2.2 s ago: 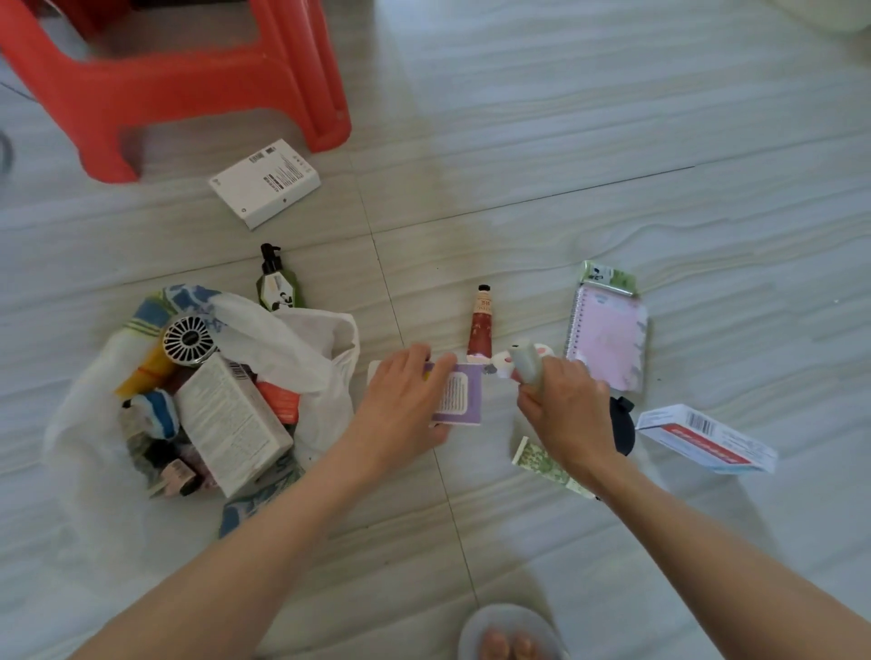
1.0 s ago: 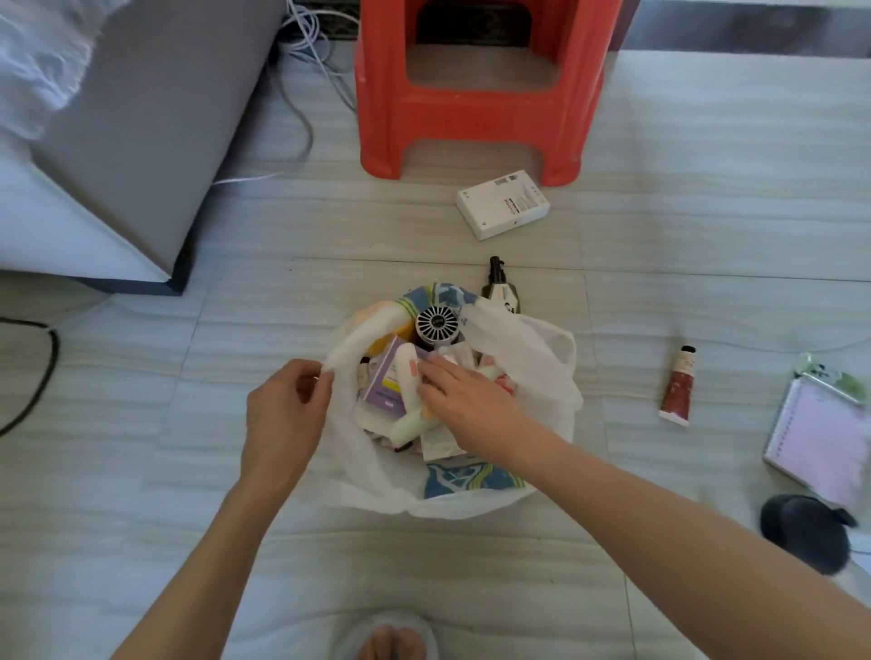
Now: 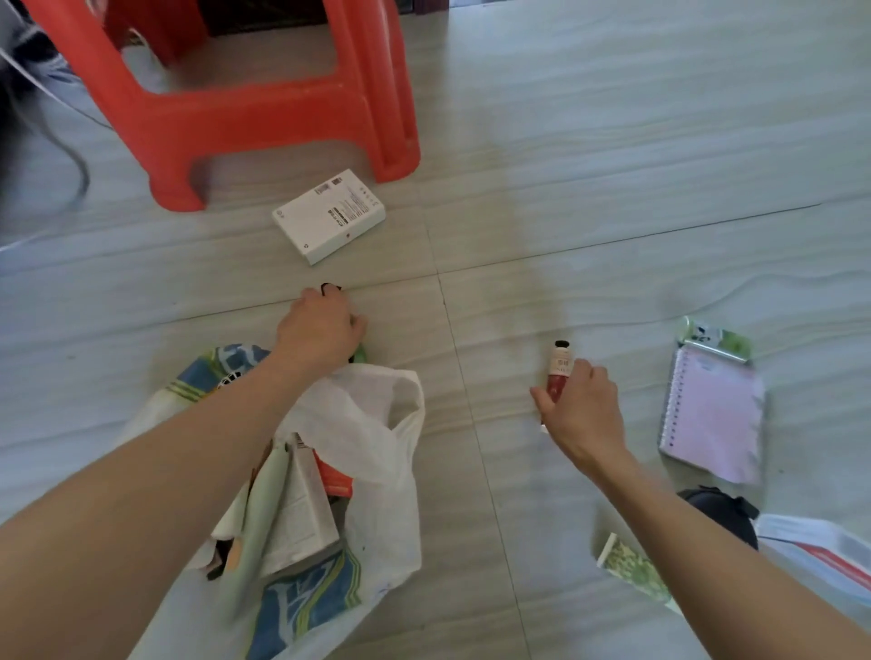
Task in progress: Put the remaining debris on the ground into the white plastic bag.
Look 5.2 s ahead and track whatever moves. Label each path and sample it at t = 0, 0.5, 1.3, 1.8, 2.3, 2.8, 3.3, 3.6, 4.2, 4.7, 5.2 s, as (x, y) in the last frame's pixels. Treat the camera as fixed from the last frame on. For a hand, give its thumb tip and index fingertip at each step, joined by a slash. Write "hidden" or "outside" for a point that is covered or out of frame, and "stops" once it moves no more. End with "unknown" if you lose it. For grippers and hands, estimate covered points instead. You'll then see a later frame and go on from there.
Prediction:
white plastic bag: (279, 510) (279, 510) (279, 510) (279, 510) (279, 510) (279, 510) (279, 510) (313, 470) (313, 487) (308, 471) (308, 471)
green panda pump bottle: (347, 333) (376, 275) (205, 458) (191, 469) stops
red hand cream tube: (557, 378) (528, 360) (301, 418) (310, 436) (310, 436) (310, 436) hidden hidden hidden hidden hidden
white printed box: (328, 215) (328, 215) (328, 215) (328, 215) (328, 215) (373, 255) (292, 367) (280, 495) (350, 450) (334, 452) (334, 452)
round black case: (719, 518) (719, 518) (719, 518) (719, 518) (719, 518) (719, 518) (719, 518) (719, 518) (719, 518) (719, 518) (691, 515)
left hand: (356, 312)/(331, 301) (392, 290)/(361, 234) (220, 474)/(193, 438) (260, 324)/(258, 296) (339, 264)/(328, 229) (377, 291)/(349, 237) (290, 450)/(240, 365) (278, 598)/(237, 507) (357, 533)/(345, 477) outside/(595, 572) (629, 602)/(667, 546)
right hand: (537, 383)/(575, 366) (514, 373)/(527, 351) (280, 443)/(285, 420) (436, 382)/(460, 321) (439, 396)/(458, 313) (439, 397)/(457, 314) (370, 447)/(364, 479) (425, 430)/(433, 441) (463, 433)/(473, 454) (676, 574)/(680, 516) (704, 570)/(759, 527)

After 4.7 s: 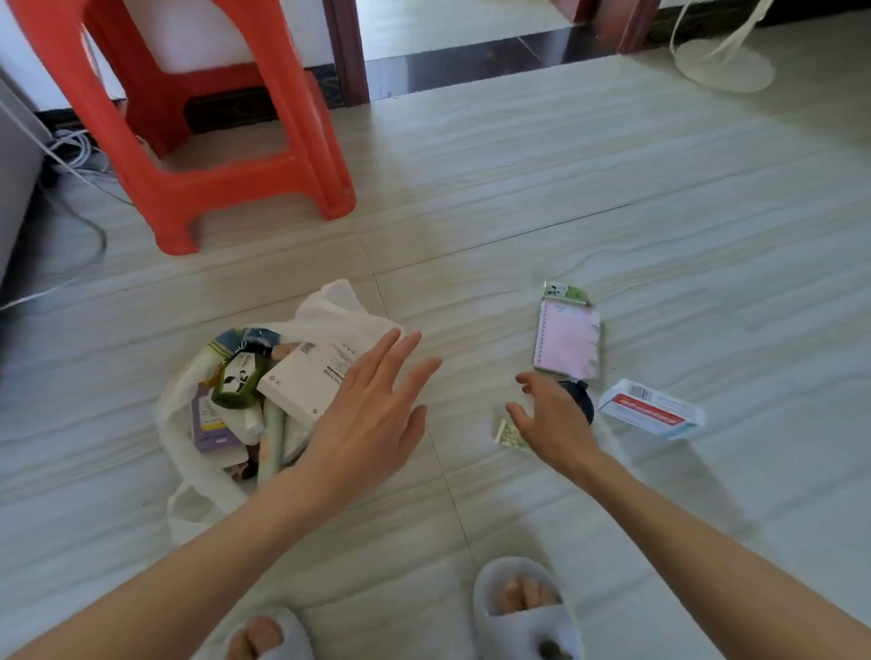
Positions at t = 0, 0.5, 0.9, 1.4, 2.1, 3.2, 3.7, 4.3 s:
yellow-green patterned tube: (512, 434) (512, 434) (533, 452) (454, 448) (259, 379) (308, 381) stops
round black case: (576, 401) (563, 411) (560, 417) (516, 422) (313, 376) (375, 419) stops
pink spiral notebook: (568, 339) (568, 339) (568, 339) (568, 339) (568, 339) (568, 339) (568, 339) (533, 385)
red and white medicine box: (652, 410) (652, 410) (652, 410) (652, 410) (652, 410) (645, 414) (639, 426) (632, 432)
left hand: (422, 401)/(429, 358) (507, 449)/(530, 413) (511, 452)/(506, 452) (438, 448)/(438, 443) (230, 388)/(228, 386) (510, 449)/(522, 403) (562, 385)/(567, 351) (539, 391)/(493, 378)
right hand: (508, 398)/(514, 374) (556, 426)/(591, 397) (544, 421)/(584, 385) (495, 434)/(521, 418) (282, 387)/(307, 340) (624, 447)/(634, 403) (646, 398)/(650, 383) (635, 403)/(643, 394)

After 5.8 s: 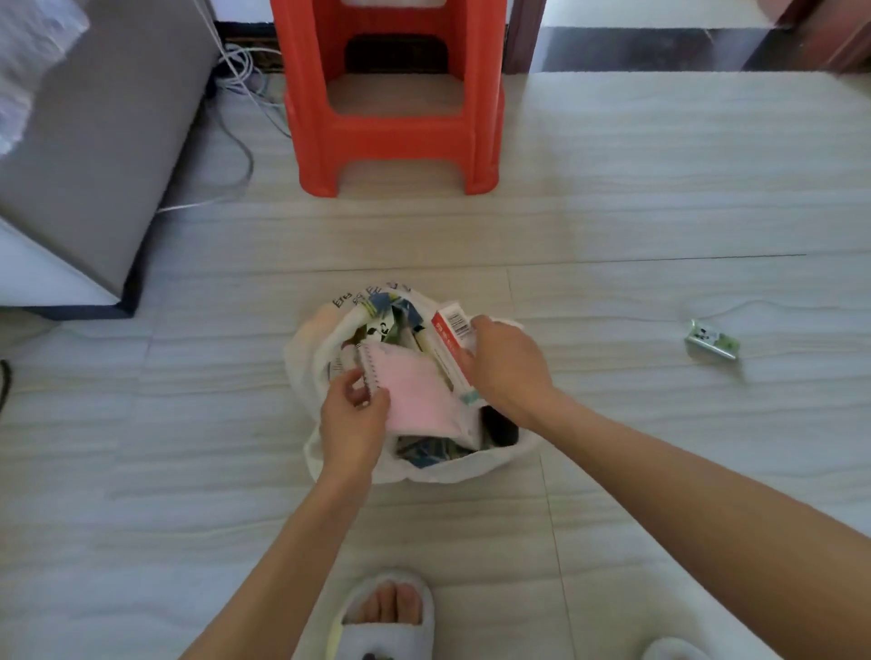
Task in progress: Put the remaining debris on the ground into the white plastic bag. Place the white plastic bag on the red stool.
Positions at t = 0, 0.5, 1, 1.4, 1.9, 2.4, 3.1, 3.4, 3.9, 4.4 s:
white plastic bag: (412, 388) (412, 388) (411, 379) (405, 391) (405, 391) (405, 391) (405, 391) (405, 391) (412, 410) (417, 318)
round black case: (499, 426) (499, 426) (499, 426) (499, 426) (499, 426) (499, 426) (499, 426) (499, 426) (499, 426) (508, 270)
pink spiral notebook: (416, 395) (400, 448) (400, 448) (400, 448) (400, 448) (400, 448) (400, 448) (400, 448) (400, 448) (381, 288)
red and white medicine box: (459, 348) (425, 365) (417, 371) (398, 402) (398, 402) (398, 402) (398, 402) (398, 402) (398, 402) (342, 235)
green panda tissue pack: (713, 340) (713, 340) (713, 340) (713, 340) (713, 340) (688, 355) (551, 366) (441, 366) (452, 387) hidden
left hand: (381, 386)/(359, 362) (346, 418)/(299, 417) (301, 399)/(304, 386) (500, 376)/(498, 329) (591, 432)/(611, 382) (586, 433)/(615, 374) (492, 431)/(498, 403) (328, 424)/(275, 376) (324, 442)/(324, 460) (235, 282)/(202, 319)
right hand: (455, 337)/(468, 333) (440, 441)/(426, 388) (443, 396)/(425, 351) (585, 373)/(577, 324) (709, 374)/(720, 346) (693, 364)/(702, 347) (558, 364)/(558, 353) (433, 354)/(440, 349) (502, 341)/(514, 366) (592, 205)/(611, 236)

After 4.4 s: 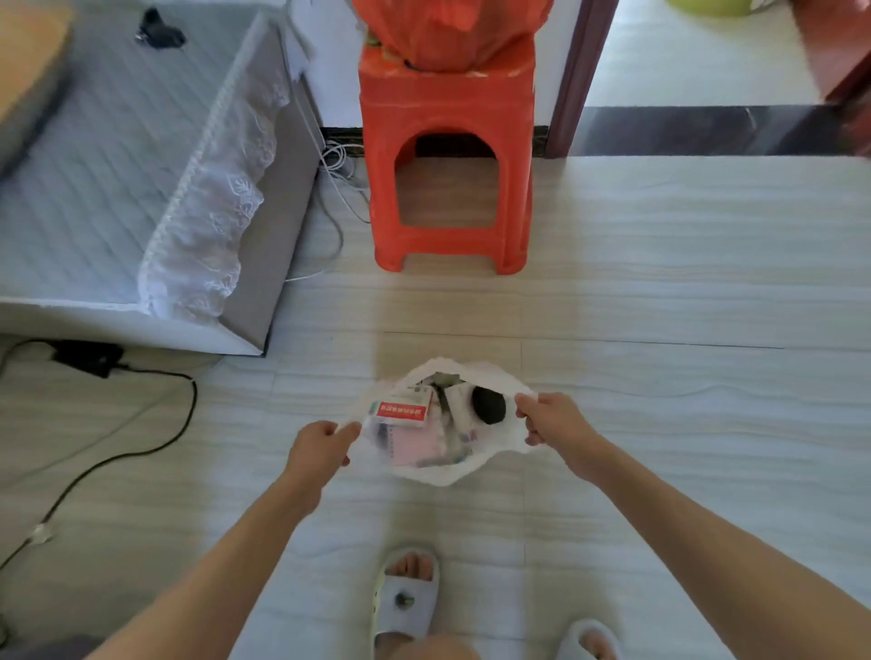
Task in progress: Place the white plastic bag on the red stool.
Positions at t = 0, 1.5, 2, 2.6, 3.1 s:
white plastic bag: (438, 419) outside outside outside outside
round black case: (487, 404) hidden outside outside outside
pink spiral notebook: (415, 441) hidden hidden outside hidden
red and white medicine box: (401, 407) hidden outside outside outside

